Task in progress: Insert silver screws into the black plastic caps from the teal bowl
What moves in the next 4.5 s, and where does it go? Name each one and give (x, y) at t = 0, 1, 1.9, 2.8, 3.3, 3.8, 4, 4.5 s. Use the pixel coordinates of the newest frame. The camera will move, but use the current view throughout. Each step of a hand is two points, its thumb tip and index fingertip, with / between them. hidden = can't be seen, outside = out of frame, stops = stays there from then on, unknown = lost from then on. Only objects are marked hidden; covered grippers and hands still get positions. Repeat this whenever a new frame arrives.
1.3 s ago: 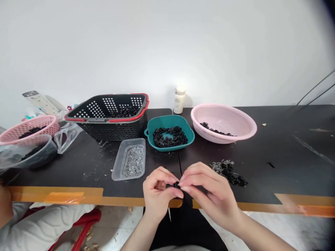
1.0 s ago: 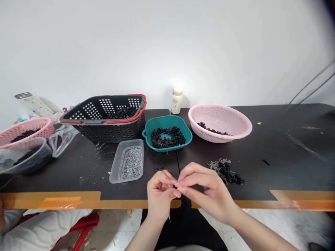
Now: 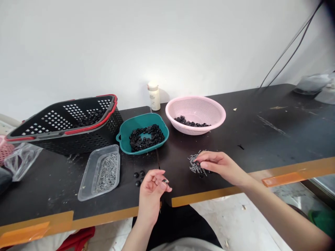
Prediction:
black plastic cap: (164, 181) (137, 199) (135, 207) (143, 213) (158, 211) hidden hidden hidden
round black plastic shell: (198, 163) (132, 200) (130, 213) (138, 217) (156, 215) (148, 200) (146, 197) (143, 191)
left hand: (165, 180)/(164, 175) (146, 199)/(136, 192) (157, 246)/(143, 200) (151, 208)/(145, 205) (164, 225)/(162, 204) (164, 210)/(170, 202) (148, 201)/(151, 196) (144, 196)/(144, 188)
right hand: (197, 164)/(194, 162) (142, 198)/(141, 192) (138, 217)/(140, 221) (145, 214)/(143, 208) (159, 220)/(156, 220) (166, 213)/(165, 213) (196, 175)/(194, 172) (193, 179)/(193, 180)

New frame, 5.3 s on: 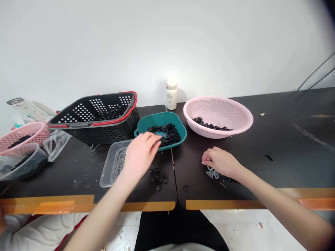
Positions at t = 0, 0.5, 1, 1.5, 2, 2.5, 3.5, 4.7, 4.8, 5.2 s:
black plastic cap: hidden hidden (156, 132) (173, 177) (172, 183) (178, 166) (185, 154) hidden hidden hidden
silver screw: hidden hidden hidden (178, 176) (177, 184) (183, 167) (189, 154) hidden hidden hidden
round black plastic shell: (186, 188) (186, 188) (186, 188) (186, 188) (186, 188) (186, 188) hidden hidden hidden (175, 196)
left hand: (159, 143)/(161, 140) (166, 135)/(165, 133) (162, 136)/(160, 134) (185, 190)/(173, 180) (186, 192)/(173, 184) (195, 182)/(176, 168) (199, 170)/(185, 157) (175, 120)/(173, 118) (175, 120)/(173, 119) (178, 125)/(177, 122)
right hand: (205, 160)/(206, 165) (204, 155)/(203, 158) (189, 159)/(187, 155) (185, 180)/(205, 182) (189, 186)/(208, 200) (195, 170)/(226, 188) (199, 159)/(207, 159) (189, 193)/(179, 185) (189, 200)/(175, 186) (174, 209)/(168, 199)

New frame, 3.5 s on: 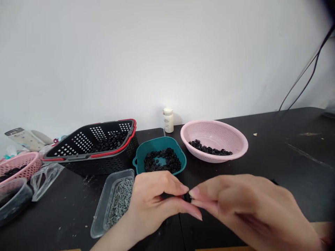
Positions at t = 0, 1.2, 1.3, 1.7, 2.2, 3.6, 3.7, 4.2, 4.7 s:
black plastic cap: (187, 197) hidden hidden hidden (173, 180) (181, 188) (181, 188) (178, 187) (168, 193)
silver screw: (191, 197) hidden hidden hidden (180, 182) hidden hidden hidden hidden
round black plastic shell: hidden hidden hidden (181, 245) (188, 177) (190, 189) (190, 186) (184, 187) (174, 195)
left hand: (204, 217)/(187, 201) (174, 158)/(172, 154) (175, 159)/(173, 155) (178, 163)/(177, 158) (185, 188)/(182, 175) (200, 200)/(186, 191) (199, 200)/(185, 191) (201, 205)/(174, 193) (204, 239)/(175, 186)
right hand: (202, 203)/(210, 206) (198, 237)/(185, 227) (200, 250)/(181, 229) outside/(174, 249) (191, 183)/(180, 173) (194, 195)/(186, 187) (195, 193)/(187, 185) (190, 195)/(178, 185) (181, 207)/(169, 187)

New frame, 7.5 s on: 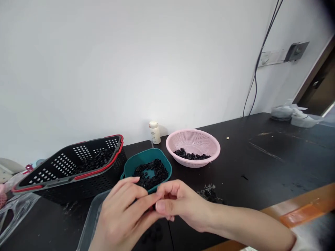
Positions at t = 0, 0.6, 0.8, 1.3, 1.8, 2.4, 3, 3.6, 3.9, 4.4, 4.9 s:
black plastic cap: hidden hidden hidden hidden hidden (168, 196) (175, 192) (175, 188) (175, 189) (169, 192) (169, 195)
silver screw: hidden hidden hidden hidden hidden hidden hidden hidden (195, 191) (170, 190) (171, 194)
left hand: (159, 205)/(160, 202) outside/(147, 250) outside/(144, 242) (151, 179)/(150, 177) (153, 174)/(151, 185) (171, 200)/(171, 186) (179, 199)/(177, 192) (177, 193)/(178, 188) (179, 194)/(177, 188) (175, 195)/(168, 193) (177, 202)/(167, 198)
right hand: (155, 213)/(159, 211) (188, 236)/(185, 235) (191, 212)/(189, 209) (198, 189)/(197, 188) (200, 191)/(198, 193) (187, 186)/(190, 190) (193, 192)/(194, 197) (198, 192)/(201, 197) (193, 188)/(194, 191) (174, 190)/(177, 188) (175, 196)/(177, 192)

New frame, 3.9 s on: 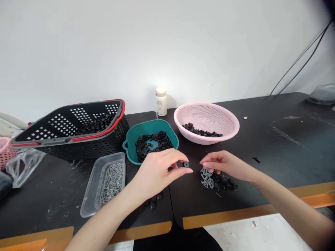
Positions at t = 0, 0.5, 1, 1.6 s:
black plastic cap: (186, 165) (181, 169) (182, 173) hidden
silver screw: (203, 167) (185, 168) (187, 173) hidden
left hand: (190, 171)/(188, 164) (190, 173)/(181, 169) (194, 183)/(180, 175) (184, 166)/(174, 173)
right hand: (203, 164)/(202, 167) (191, 168)/(197, 167) (192, 176)/(197, 172) (188, 173)/(198, 178)

